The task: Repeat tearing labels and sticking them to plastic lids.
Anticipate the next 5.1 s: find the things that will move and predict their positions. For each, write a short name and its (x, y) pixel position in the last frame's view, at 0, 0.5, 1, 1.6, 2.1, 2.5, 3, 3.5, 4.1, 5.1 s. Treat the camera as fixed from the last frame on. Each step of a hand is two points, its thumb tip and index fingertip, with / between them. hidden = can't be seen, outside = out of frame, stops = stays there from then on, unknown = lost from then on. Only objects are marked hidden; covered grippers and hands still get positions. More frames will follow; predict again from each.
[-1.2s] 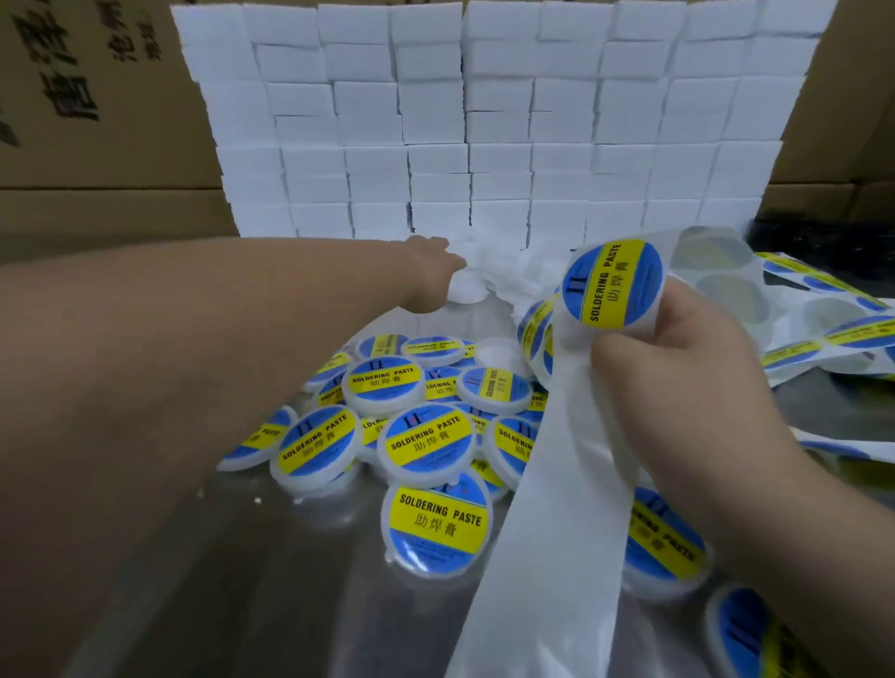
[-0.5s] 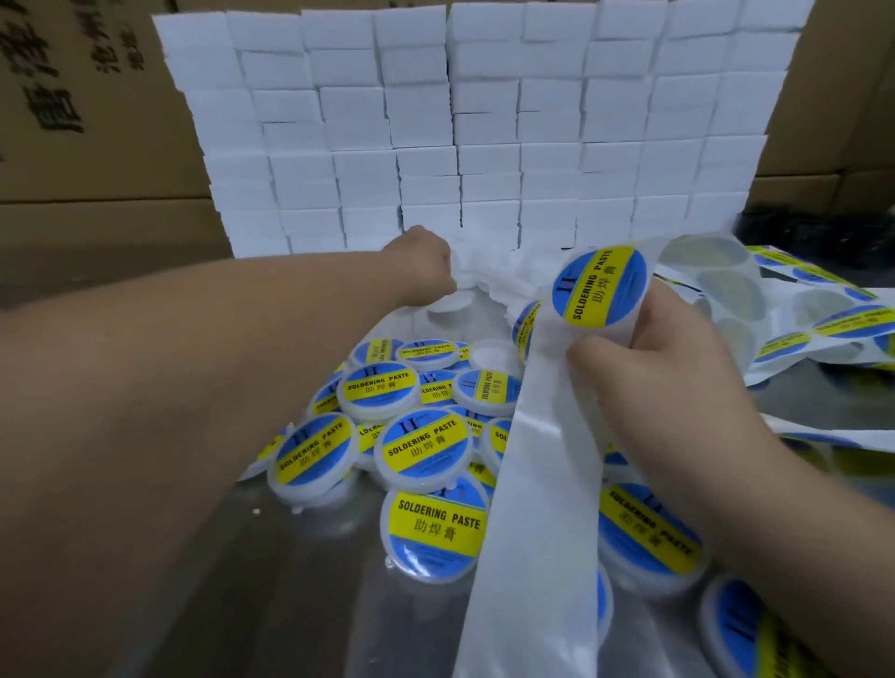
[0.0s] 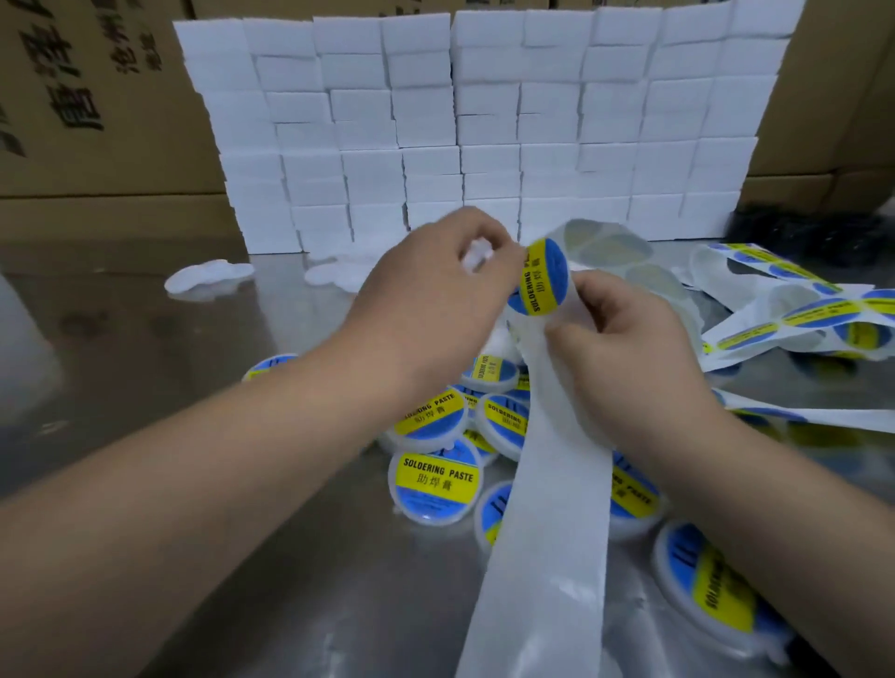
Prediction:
round white plastic lid: (477, 256) (465, 338) (383, 297) (383, 307) (382, 300) (391, 304) (421, 319) (391, 315) (433, 328) (445, 334)
round blue and yellow soldering paste label: (538, 277) (510, 321) (450, 288) (447, 302) (457, 288) (470, 290) (496, 298) (496, 300) (453, 333) (447, 337)
long white label backing strip: (562, 426) (554, 447) (574, 441) (554, 411) (559, 424) (555, 430) (571, 428) (569, 432) (555, 450) (561, 460)
left hand: (513, 243)/(517, 253) (514, 347)/(500, 310) (425, 270)/(437, 274) (417, 285)/(434, 287) (409, 263)/(422, 253) (421, 264)/(424, 253) (468, 301)/(451, 278) (384, 278)/(428, 262) (427, 277)/(468, 266) (467, 313)/(479, 272)
right hand: (553, 321)/(526, 313) (512, 338)/(517, 336) (528, 329)/(513, 272) (566, 317)/(527, 223) (558, 335)/(503, 333) (520, 332)/(491, 349) (519, 291)/(513, 321) (514, 302)/(511, 321) (478, 347)/(454, 341) (473, 356)/(442, 342)

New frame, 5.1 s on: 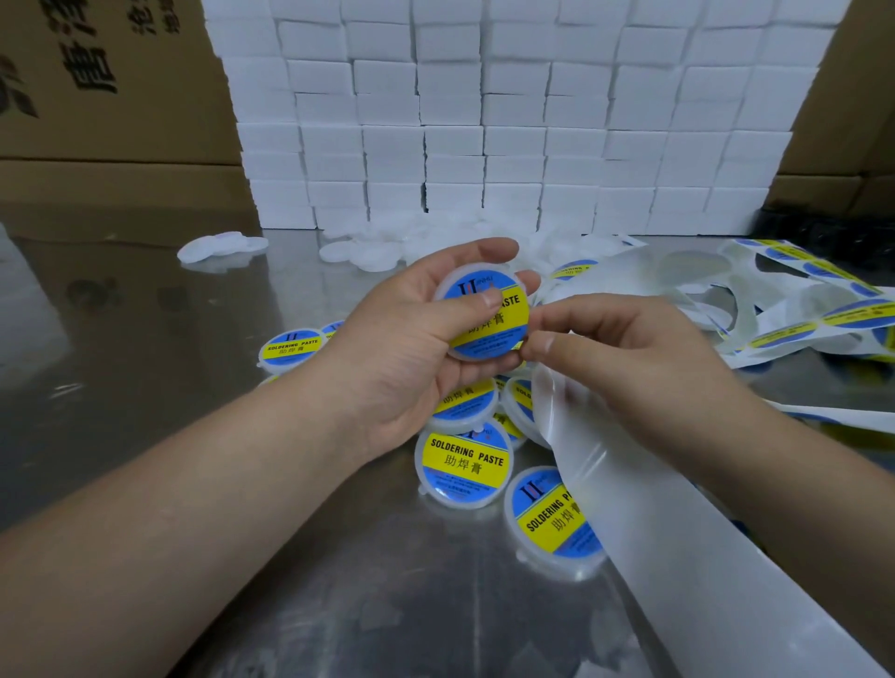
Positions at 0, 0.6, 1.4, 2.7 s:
round white plastic lid: (481, 312) (489, 303) (507, 350) hidden
round blue and yellow soldering paste label: (485, 315) (489, 302) (510, 350) hidden
long white label backing strip: (604, 447) (605, 441) (610, 446) (713, 314)
left hand: (505, 291)/(524, 247) (501, 259)/(511, 242) (517, 279)/(543, 305) (444, 281)/(437, 261)
right hand: (511, 336)/(484, 319) (536, 294)/(524, 339) (524, 307)/(544, 364) (763, 279)/(779, 258)

